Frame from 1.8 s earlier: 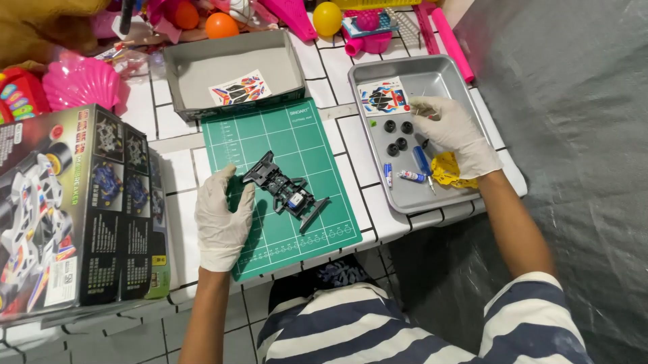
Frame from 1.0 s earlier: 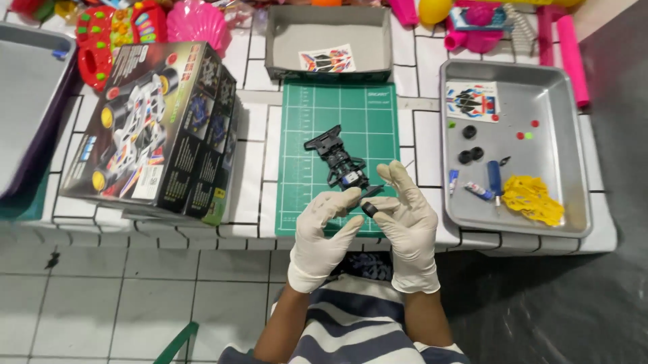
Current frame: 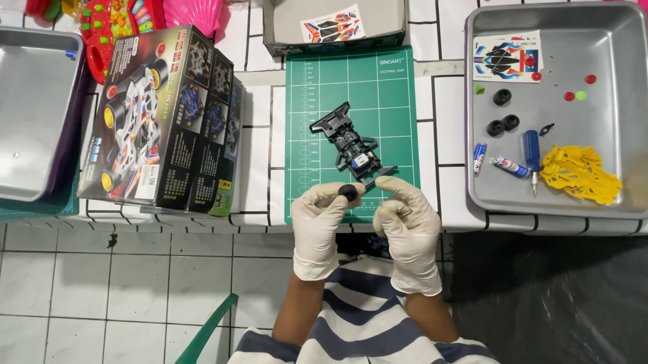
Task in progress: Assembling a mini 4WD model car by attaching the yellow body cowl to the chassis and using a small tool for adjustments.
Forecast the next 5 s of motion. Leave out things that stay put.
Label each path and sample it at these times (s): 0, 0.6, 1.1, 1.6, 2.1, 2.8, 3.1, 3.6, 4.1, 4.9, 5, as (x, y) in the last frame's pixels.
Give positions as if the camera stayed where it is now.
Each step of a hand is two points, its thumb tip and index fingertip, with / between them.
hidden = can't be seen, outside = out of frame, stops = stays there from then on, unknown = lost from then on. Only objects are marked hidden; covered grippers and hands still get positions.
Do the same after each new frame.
black wheel: (347, 192) (345, 196) (339, 199) (345, 200) (341, 199) (333, 200) (338, 201) (344, 204) (355, 216) (348, 216) (346, 219)
thin metal axle: (369, 186) (352, 205) hidden hidden hidden hidden hidden hidden hidden hidden hidden
left hand: (357, 187)/(353, 187) (355, 200)/(346, 189) (350, 201)/(341, 191) (354, 204)/(347, 194) (350, 200)/(342, 190) (341, 202)/(331, 191) (344, 205)/(336, 193) (352, 205)/(341, 193) (353, 219)/(348, 211) (357, 225)/(354, 204) (355, 225)/(356, 209)
right hand: (373, 203)/(380, 184) (364, 208)/(360, 201) (355, 209)/(350, 210) (357, 204)/(359, 217) (353, 201)/(355, 208) (354, 205)/(354, 204) (354, 207)/(354, 204) (358, 213)/(356, 204) (374, 232)/(366, 220) (365, 221)/(354, 217) (360, 221)/(350, 219)

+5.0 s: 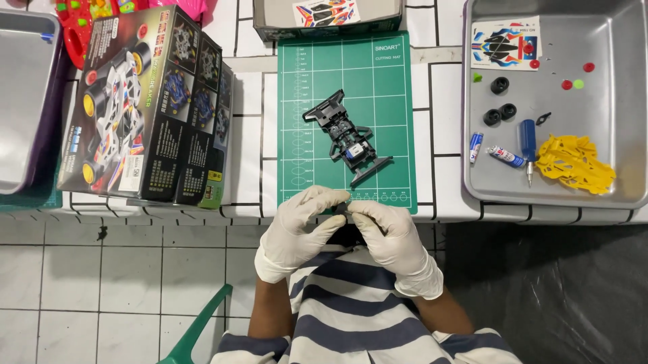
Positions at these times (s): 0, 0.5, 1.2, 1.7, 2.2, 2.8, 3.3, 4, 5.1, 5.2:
black model car chassis: (346, 138) (346, 138) (346, 138) (346, 138) (346, 138) (347, 137) (327, 144) (332, 155) stops
black wheel: (340, 208) (331, 194) hidden hidden (355, 191) (383, 183) (372, 191) (360, 184) (364, 177) (364, 177)
thin metal axle: hidden (343, 197) (347, 203) hidden hidden (386, 159) (367, 169) (357, 166) (361, 162) (361, 162)
small green gear: (578, 84) (578, 84) (578, 84) (578, 84) (578, 84) (578, 84) (578, 84) (578, 84) (591, 82) (590, 81)
left hand: (349, 215)/(350, 198) (336, 194)/(340, 179) (334, 199)/(350, 178) (349, 208)/(353, 184) (365, 198)/(357, 176) (344, 185)/(359, 124) (337, 170)/(325, 128) (346, 181)/(332, 139) (358, 185)/(336, 126) (357, 185)/(332, 126)
right hand: (354, 211)/(344, 208) (355, 210)/(348, 198) (355, 211)/(349, 210) (362, 208)/(352, 206) (362, 200)/(364, 179) (377, 189)/(382, 173) (371, 193)/(366, 182) (364, 184)/(356, 173) (599, 88)/(595, 73) (592, 83)/(590, 73)

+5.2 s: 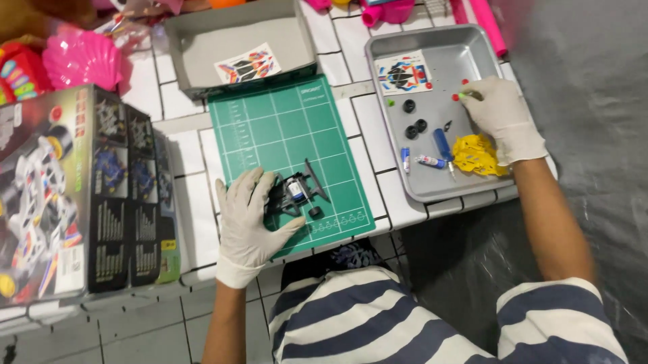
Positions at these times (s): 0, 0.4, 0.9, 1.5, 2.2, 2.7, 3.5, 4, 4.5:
small green gear: (463, 95) (455, 73) hidden hidden hidden hidden hidden hidden hidden
left hand: (308, 219)/(273, 172) (295, 216)/(269, 175) (293, 214)/(267, 176) (294, 214)/(269, 176) (290, 167)/(285, 164) (287, 177)/(285, 175) (288, 181)/(285, 180) (309, 221)/(286, 175) (310, 213)/(286, 174)
right hand: (464, 96)/(461, 89) (456, 75)/(458, 69) (294, 169)/(283, 167) (294, 169)/(289, 173) (305, 214)/(304, 201) (313, 212)/(309, 206) (316, 209)/(309, 201) (308, 212)/(315, 205) (309, 207)/(317, 200)

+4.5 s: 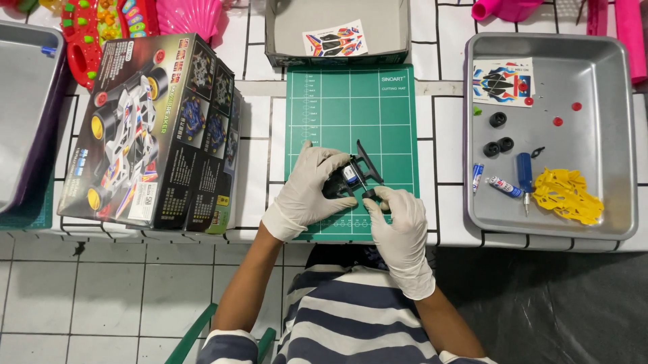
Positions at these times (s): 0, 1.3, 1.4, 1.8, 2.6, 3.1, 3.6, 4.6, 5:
black model car chassis: (338, 181) (335, 179) (336, 180) (339, 182) (348, 182) (351, 194) (349, 197) (345, 196) (353, 190)
black wheel: (370, 195) (368, 189) (368, 189) (364, 189) (367, 204) (370, 215) (368, 217) (367, 216) (373, 209)
black wheel: (504, 145) (504, 145) (504, 145) (504, 145) (508, 140) (377, 167) (377, 174) (373, 173) (378, 167)
small green gear: hidden hidden hidden hidden (364, 169) (375, 185) (373, 188) (367, 186) (372, 178)
left hand: (363, 204)/(351, 159) (357, 205)/(345, 157) (360, 210)/(349, 159) (356, 213)/(347, 145) (366, 207)/(360, 160) (372, 213)/(375, 174) (372, 206)/(370, 177) (379, 211)/(361, 181) (355, 209)/(353, 159)
right hand: (364, 198)/(375, 193) (362, 197)/(372, 188) (360, 196)/(371, 189) (360, 194)/(371, 189) (507, 145)/(504, 129) (381, 170)/(372, 154) (380, 175)/(375, 163) (375, 178)/(371, 166) (376, 179)/(375, 157)

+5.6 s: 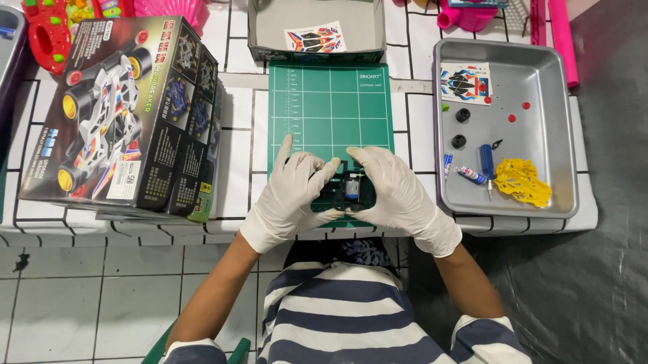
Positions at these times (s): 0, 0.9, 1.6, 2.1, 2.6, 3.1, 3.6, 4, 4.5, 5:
black model car chassis: (339, 189) (336, 166) stops
black wheel: (459, 142) hidden hidden hidden hidden (390, 189) (382, 197) (387, 201) (385, 202) (381, 206)
small green gear: (354, 175) (348, 156) stops
thin metal axle: hidden hidden hidden hidden hidden hidden (380, 211) (383, 210) (382, 212) (393, 202)
left hand: (332, 196)/(329, 161) (335, 193)/(329, 144) (347, 197)/(329, 141) (341, 188)/(326, 142) (385, 189)/(380, 174) (344, 184)/(352, 181) (374, 218)/(383, 217) (377, 218)/(384, 220) (376, 219)/(380, 223) (377, 219)/(379, 225)
right hand: (337, 204)/(346, 150) (421, 149)/(417, 132) (486, 93)/(470, 92) (473, 87)/(469, 89) (387, 182)/(387, 182) (389, 190)/(383, 173) (372, 200)/(373, 184) (379, 198)/(380, 192) (382, 202)/(383, 194) (377, 211)/(381, 197)

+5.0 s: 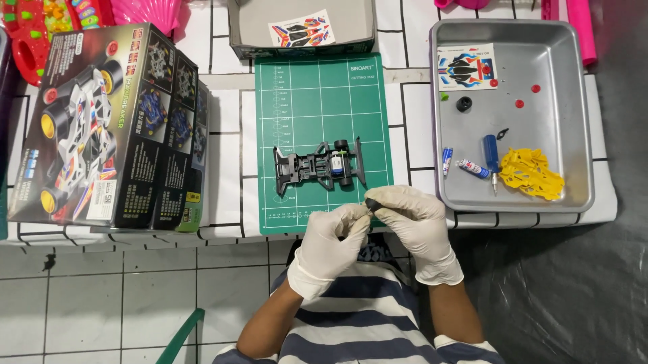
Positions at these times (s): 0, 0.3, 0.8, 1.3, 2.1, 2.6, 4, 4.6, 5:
black model car chassis: (320, 166) (319, 167) (308, 164) (320, 188) (342, 199) (356, 204) (350, 207) (350, 218) (344, 217)
black wheel: (345, 181) (345, 182) (323, 181) hidden hidden hidden hidden hidden hidden
black wheel: (373, 203) (412, 177) (429, 186) (394, 200) (386, 188) (381, 187) hidden (383, 189) (373, 191)
thin metal axle: (385, 199) (392, 192) (406, 182) (364, 188) (370, 187) hidden hidden hidden hidden
left hand: (368, 218)/(369, 225) (303, 174)/(263, 165) (305, 163)/(268, 128) (320, 173)/(304, 153) (348, 199)/(323, 161) (353, 217)/(343, 195) (356, 213)/(345, 202) (340, 205)/(328, 191) (333, 206)/(322, 197)
right hand: (368, 209)/(372, 195) (405, 182)/(412, 172) (413, 190)/(431, 167) (374, 207)/(393, 185) (375, 196)/(388, 178) (381, 192)/(384, 176) (375, 181)/(370, 164) (371, 196)/(385, 190) (365, 195)/(377, 199)

